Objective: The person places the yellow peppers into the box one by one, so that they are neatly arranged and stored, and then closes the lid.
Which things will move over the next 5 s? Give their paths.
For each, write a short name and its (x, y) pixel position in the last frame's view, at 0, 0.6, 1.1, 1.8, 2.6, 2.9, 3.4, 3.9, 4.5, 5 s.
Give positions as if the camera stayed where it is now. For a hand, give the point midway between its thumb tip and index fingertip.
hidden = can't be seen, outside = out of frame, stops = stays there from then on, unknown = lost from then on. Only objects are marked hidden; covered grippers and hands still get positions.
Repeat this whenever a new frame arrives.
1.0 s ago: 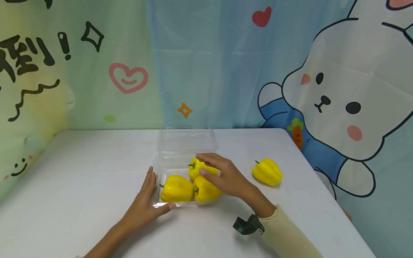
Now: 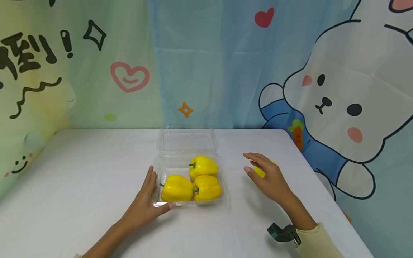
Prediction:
yellow bell pepper: (265, 171) (265, 171) (265, 171) (266, 173) (266, 172) (265, 172) (260, 171) (250, 166) (238, 161) (226, 158)
right hand: (248, 161) (264, 155) (272, 154) (269, 162) (269, 161) (268, 161) (263, 160) (255, 156) (244, 150) (232, 149)

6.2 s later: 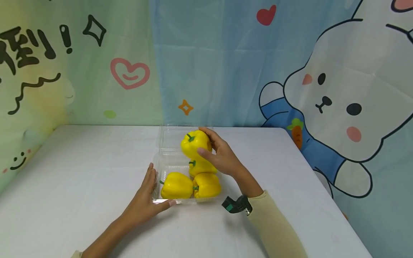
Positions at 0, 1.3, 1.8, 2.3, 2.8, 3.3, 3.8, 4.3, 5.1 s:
yellow bell pepper: (196, 145) (178, 152) (177, 157) (175, 158) (173, 159) (173, 161) stops
right hand: (203, 138) (185, 144) (181, 150) (178, 151) (176, 153) (174, 155) (173, 157) (173, 159) (175, 156)

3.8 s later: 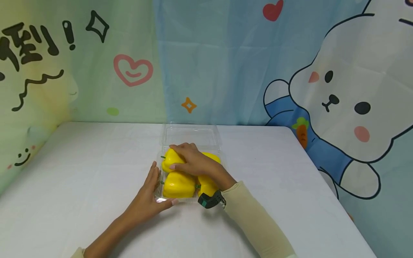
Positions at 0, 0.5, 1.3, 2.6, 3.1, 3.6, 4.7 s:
right hand: (176, 155) (176, 158) (178, 155) (178, 156) (179, 155) (181, 155) (217, 132)

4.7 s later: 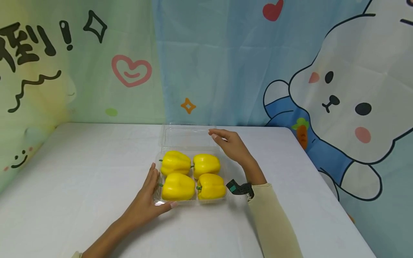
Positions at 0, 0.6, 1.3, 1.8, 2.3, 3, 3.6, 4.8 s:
clear plastic box with hinged lid: (191, 168) (191, 168) (191, 168) (191, 167) (191, 165) (192, 159) (191, 159) (192, 163)
right hand: (216, 133) (224, 135) (224, 140) (224, 139) (226, 137) (229, 130) (232, 125) (235, 121)

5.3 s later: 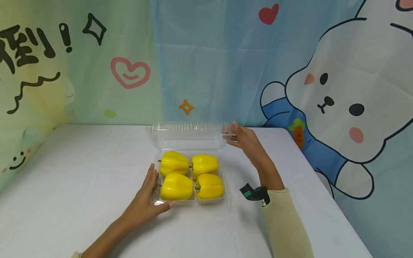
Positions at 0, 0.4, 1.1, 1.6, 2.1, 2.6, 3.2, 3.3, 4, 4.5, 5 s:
clear plastic box with hinged lid: (190, 166) (191, 169) (190, 172) (190, 173) (190, 173) (189, 174) (189, 174) (189, 174) (188, 173) stops
left hand: (172, 182) (172, 182) (171, 182) (172, 180) (169, 179) (168, 180) (167, 179) (167, 179) (164, 178) (162, 192) (163, 191)
right hand: (232, 125) (233, 135) (232, 148) (231, 162) (230, 172) (227, 177) (225, 179) (224, 178) (226, 173) stops

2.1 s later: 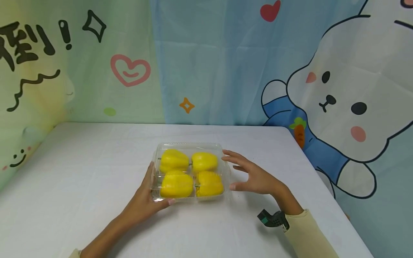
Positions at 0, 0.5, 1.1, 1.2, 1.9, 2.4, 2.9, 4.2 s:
left hand: (170, 178) (168, 178) (167, 177) (167, 178) (164, 176) (162, 191) stops
right hand: (230, 170) (227, 176) (225, 178) (224, 176) (227, 172) stops

